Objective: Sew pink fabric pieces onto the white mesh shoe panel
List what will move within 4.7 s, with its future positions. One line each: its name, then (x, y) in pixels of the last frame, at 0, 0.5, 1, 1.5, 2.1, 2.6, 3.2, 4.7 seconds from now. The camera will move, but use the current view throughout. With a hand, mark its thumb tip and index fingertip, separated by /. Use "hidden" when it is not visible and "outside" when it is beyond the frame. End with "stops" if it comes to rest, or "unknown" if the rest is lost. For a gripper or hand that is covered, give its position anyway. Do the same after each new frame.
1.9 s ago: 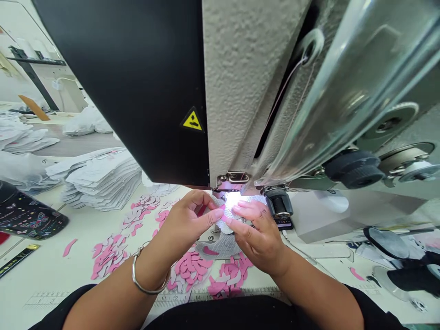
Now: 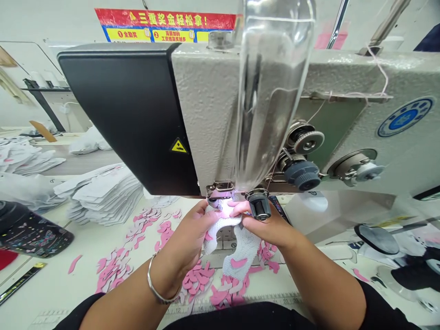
white mesh shoe panel: (238, 238) (237, 240) (236, 240) (226, 240) (221, 247) (224, 249) (213, 247) (226, 215)
left hand: (224, 213)/(221, 210) (224, 212)/(220, 211) (219, 209)/(214, 208) (206, 207)/(204, 208) (222, 212)/(222, 217) (223, 214)/(225, 219) (221, 201)/(216, 210) (195, 209)/(196, 210)

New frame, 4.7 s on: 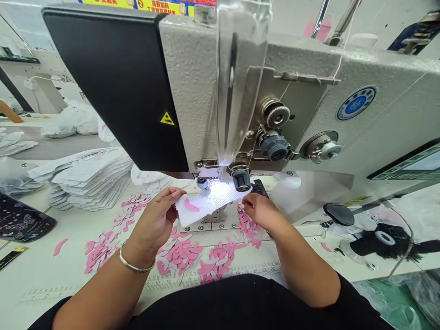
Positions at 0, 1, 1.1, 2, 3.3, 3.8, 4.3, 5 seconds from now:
white mesh shoe panel: (214, 199) (220, 198) (220, 197) (218, 199) (208, 207) (205, 211) (205, 216) (206, 216)
curved pink fabric piece: hidden hidden hidden (161, 221) (207, 202) (211, 202) stops
left hand: (183, 191)/(185, 193) (161, 219)/(162, 219) (152, 213)/(155, 211) (162, 222)/(160, 222) (207, 195)/(201, 199) (209, 196)/(202, 200) (209, 197)/(201, 200) (212, 196)/(209, 197)
right hand: (246, 204)/(244, 205) (238, 205)/(237, 205) (238, 205)/(237, 206) (235, 209)/(233, 208) (223, 208)/(215, 205) (223, 208)/(210, 201) (225, 210)/(211, 204) (226, 205)/(213, 204)

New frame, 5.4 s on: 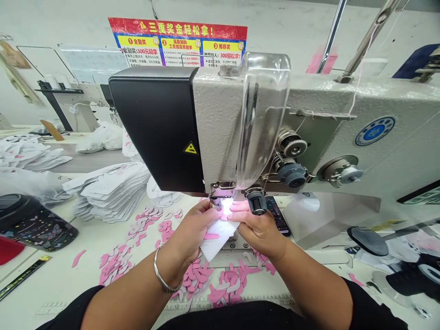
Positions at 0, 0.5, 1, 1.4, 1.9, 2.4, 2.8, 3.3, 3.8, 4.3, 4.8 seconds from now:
white mesh shoe panel: (220, 231) (222, 232) (224, 233) (223, 231) (221, 229) (218, 223) (217, 220) (220, 213) (226, 217) stops
left hand: (226, 210)/(224, 207) (228, 212)/(226, 209) (226, 212)/(224, 214) (225, 213)/(218, 218) (222, 215)/(212, 222) (212, 223)/(213, 223) (208, 218)/(207, 222) (206, 205)/(203, 209) (217, 209)/(210, 216) unknown
right hand: (240, 218)/(226, 219) (242, 216)/(228, 218) (242, 214)/(230, 218) (242, 216)/(230, 219) (242, 215)/(232, 220) (242, 216)/(232, 221) (240, 217)/(227, 214) (236, 229)/(224, 213) (229, 239)/(219, 221) (228, 234)/(220, 215) (230, 230)/(222, 215)

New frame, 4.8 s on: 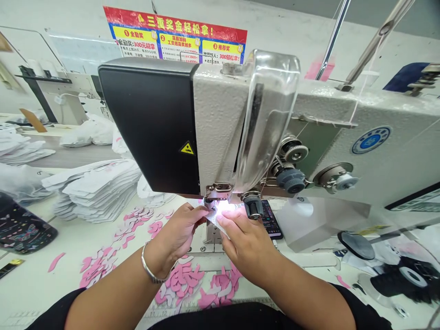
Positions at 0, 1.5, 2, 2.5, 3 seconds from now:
white mesh shoe panel: (220, 216) (210, 246) (211, 252) stops
left hand: (213, 208)/(211, 212) (199, 279)/(206, 270) (129, 234)/(131, 236) (115, 252)/(117, 251) (106, 256)/(107, 257)
right hand: (224, 232)/(216, 217) (232, 222)/(222, 222) (231, 226)/(222, 220) stops

